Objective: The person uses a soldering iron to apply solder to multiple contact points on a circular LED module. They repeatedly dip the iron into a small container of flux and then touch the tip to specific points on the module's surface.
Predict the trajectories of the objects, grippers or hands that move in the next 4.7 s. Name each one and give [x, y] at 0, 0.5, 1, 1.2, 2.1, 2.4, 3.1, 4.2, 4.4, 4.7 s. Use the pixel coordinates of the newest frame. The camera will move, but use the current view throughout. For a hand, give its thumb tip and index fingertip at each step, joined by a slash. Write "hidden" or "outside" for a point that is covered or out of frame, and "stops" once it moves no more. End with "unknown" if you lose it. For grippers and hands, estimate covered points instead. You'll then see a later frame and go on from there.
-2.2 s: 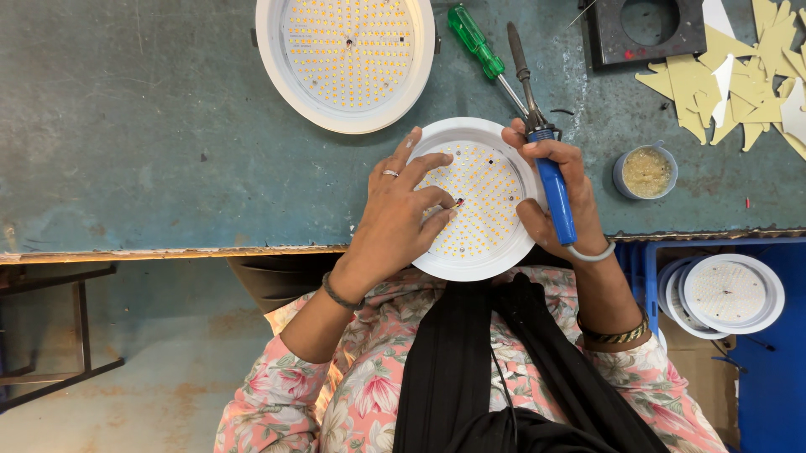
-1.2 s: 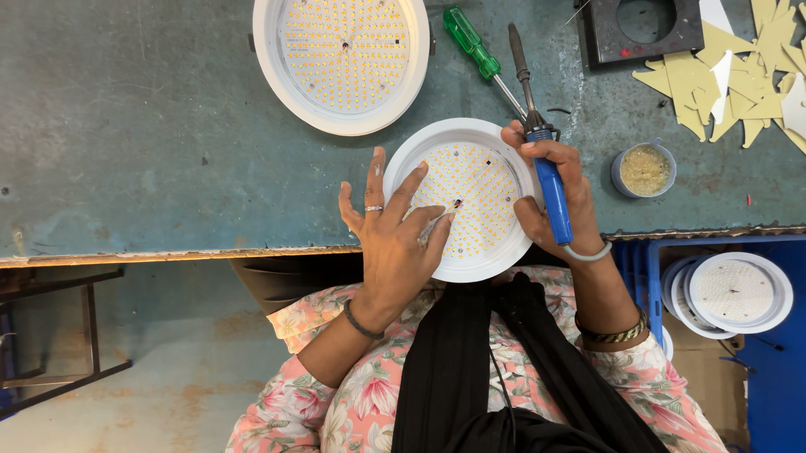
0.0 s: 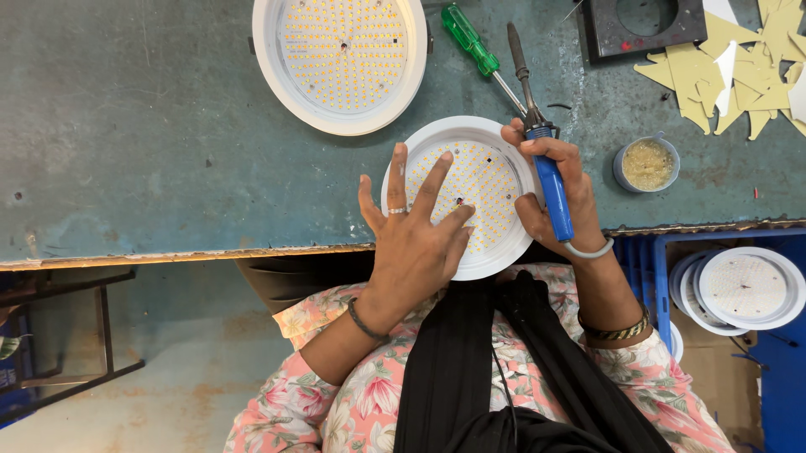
blue-handled soldering iron: [539, 133] [538, 134] [551, 138] [624, 142] [749, 122] [757, 116] [594, 135] [568, 144] [568, 145] [585, 147]
small blue flux cup: [646, 165] [646, 165] [646, 165] [646, 165] [654, 160] [635, 172] [528, 188] [511, 189] [512, 189] [522, 190]
round white LED module: [462, 198] [465, 197] [468, 196] [470, 195] [501, 159] [503, 170] [500, 179] stops
left hand: [467, 234]/[469, 219] [457, 213]/[452, 209] [456, 209]/[449, 203] [455, 207]/[450, 200] [483, 171]/[482, 171] [489, 177]/[488, 176] [491, 188]/[490, 183] stops
right hand: [528, 189]/[532, 146] [528, 190]/[531, 148] [522, 191]/[544, 151] [552, 193]/[609, 157] [626, 170]/[723, 132] [612, 189]/[722, 154] [533, 209]/[575, 159] [517, 211]/[548, 168] [518, 211]/[548, 169] [527, 212]/[565, 167]

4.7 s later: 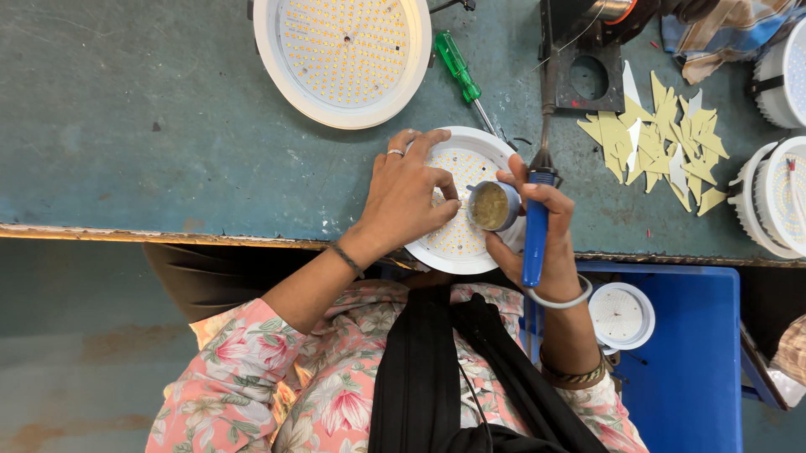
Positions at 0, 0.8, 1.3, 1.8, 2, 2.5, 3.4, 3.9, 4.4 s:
blue-handled soldering iron: [542, 177] [651, 185] [623, 202] [576, 221] [569, 215] [551, 212] [539, 212] [637, 200] [599, 199]
small blue flux cup: [492, 206] [586, 194] stops
round white LED module: [460, 200] [460, 200] [463, 202] [464, 203] [463, 204] [458, 206] [453, 208] [452, 209] [407, 213]
left hand: [450, 207]/[447, 204] [442, 208]/[439, 206] [444, 208]/[439, 207] [448, 211]/[445, 207] [448, 212]/[444, 209] [445, 212]/[440, 209] [439, 215]/[436, 211] [441, 217]/[435, 211] [403, 217]/[395, 213]
right hand: [483, 231]/[528, 191] [562, 210]/[632, 193] [630, 226]/[650, 197] [588, 214]/[579, 211] [572, 205]/[566, 204] [553, 199]/[546, 198] [542, 202]/[533, 199] [657, 202]/[657, 190] [620, 185]/[608, 189]

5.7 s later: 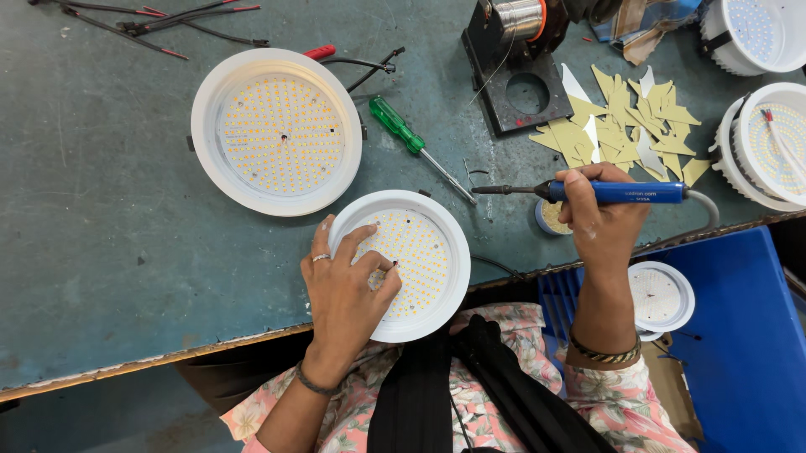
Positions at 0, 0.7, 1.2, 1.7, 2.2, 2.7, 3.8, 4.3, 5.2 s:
blue-handled soldering iron: [560, 191] [557, 178] [571, 229] [503, 250] [510, 245] [499, 247] [514, 231] [535, 268] [533, 261]
round white LED module: [397, 266] [397, 265] [408, 259] stops
left hand: [391, 271]/[385, 269] [392, 270]/[385, 270] [397, 268]/[390, 267] [402, 267]/[394, 264] [403, 266]/[396, 263] [403, 266]/[397, 264] [401, 282]/[416, 281] [389, 272]/[395, 264] [405, 273]/[403, 265]
right hand: [572, 172]/[564, 177] [566, 158]/[559, 164] [592, 210]/[581, 220] [512, 234]/[508, 238] [519, 229]/[514, 235] [506, 229]/[503, 233] [545, 247]/[536, 227] [558, 258]/[543, 257] [553, 248]/[547, 249]

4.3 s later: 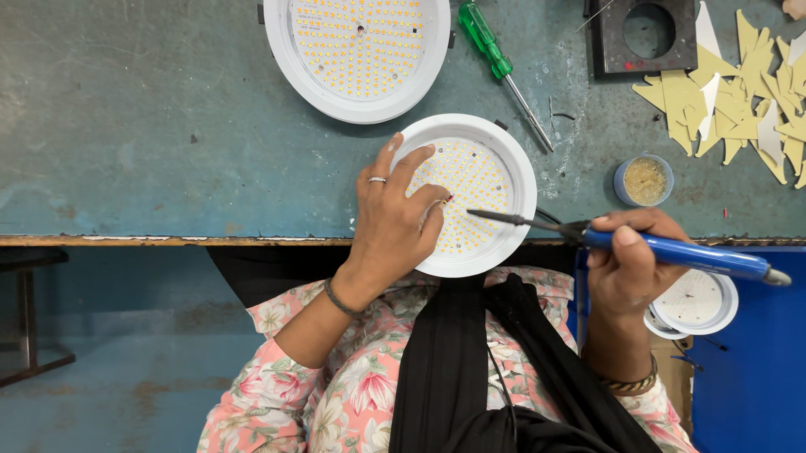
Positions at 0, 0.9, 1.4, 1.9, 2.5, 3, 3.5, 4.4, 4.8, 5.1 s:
blue-handled soldering iron: [594, 235] [597, 227] [666, 206] [670, 206] [692, 143] [702, 206] [709, 209] [647, 140] [646, 124] [653, 98]
round white LED module: [457, 195] [461, 196] [455, 200] [452, 199] [451, 198] [452, 199] [436, 195] stops
left hand: [436, 208]/[444, 200] [451, 212]/[452, 203] [448, 210]/[445, 204] [447, 210]/[446, 203] [442, 215]/[443, 206] [446, 206]/[437, 201] [433, 198]/[424, 192] [434, 202]/[430, 191] stops
right hand: [626, 230]/[606, 226] [627, 217]/[617, 218] [698, 188]/[679, 198] [707, 193]/[688, 196] [661, 165]/[687, 148] [740, 210]/[724, 209] [739, 198]/[720, 200] [661, 126]/[653, 128] [660, 107]/[653, 114] [663, 74]/[659, 87]

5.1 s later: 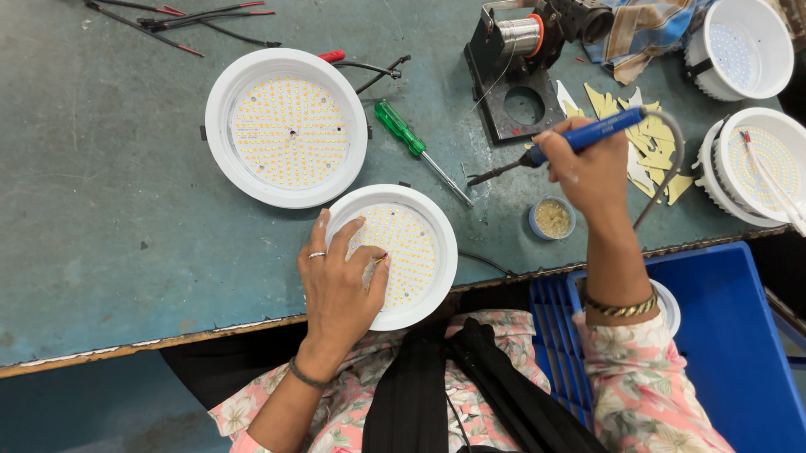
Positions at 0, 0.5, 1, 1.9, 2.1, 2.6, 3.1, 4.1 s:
blue-handled soldering iron: [542, 154] [588, 161] [503, 234] [461, 194] [476, 201] [483, 218] [454, 149] [469, 162]
round white LED module: [388, 257] [392, 255] [395, 251] [406, 263] [405, 262] [405, 266] [407, 241] [406, 229]
left hand: [384, 264]/[379, 255] [383, 276]/[383, 256] [385, 264]/[389, 257] [399, 275]/[399, 270] [396, 267]/[401, 268] [398, 277]/[404, 273] [405, 253]/[410, 248] [401, 234]/[401, 231]
right hand: [543, 135]/[544, 145] [603, 145]/[598, 149] [508, 271]/[511, 237] [458, 249]/[456, 212] [456, 253]/[471, 214] [462, 265]/[470, 233] [452, 202]/[447, 164] [463, 217]/[458, 181]

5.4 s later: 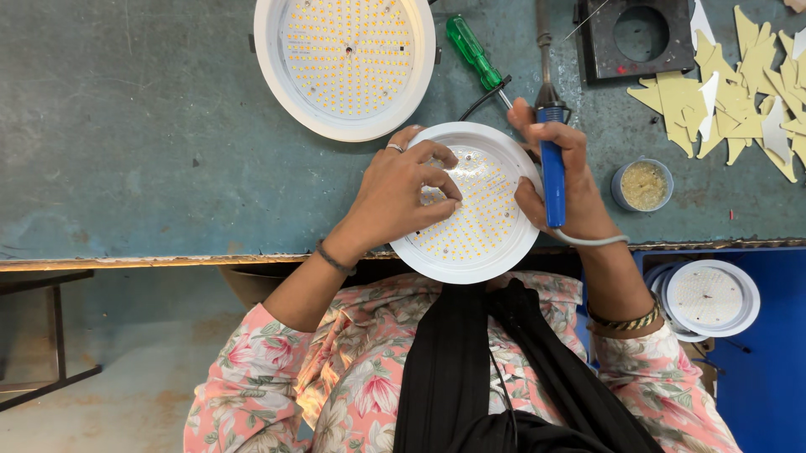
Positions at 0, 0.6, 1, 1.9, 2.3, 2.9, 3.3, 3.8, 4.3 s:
blue-handled soldering iron: [550, 117] [639, 154] [732, 178] [718, 168] [585, 159] [587, 159] [581, 162] [590, 158] [754, 147]
small blue flux cup: [642, 185] [642, 185] [642, 185] [614, 192] [517, 195] [518, 192] [514, 194] [521, 190] [637, 160]
round white LED module: [466, 203] [468, 204] [468, 203] [485, 201] stops
left hand: [451, 205]/[448, 200] [451, 214]/[453, 207] [449, 213]/[450, 207] [470, 198]/[469, 194] [488, 199]/[479, 193] [487, 199]/[478, 194] [486, 200]/[477, 194] [487, 200]/[479, 195] [476, 198]/[472, 197]
right hand: [520, 180]/[536, 134] [562, 208]/[623, 174] [615, 213]/[701, 192] [592, 225]/[694, 192] [523, 224]/[558, 181] [521, 224]/[561, 182] [520, 224]/[556, 184] [522, 222]/[565, 179] [612, 192]/[712, 173]

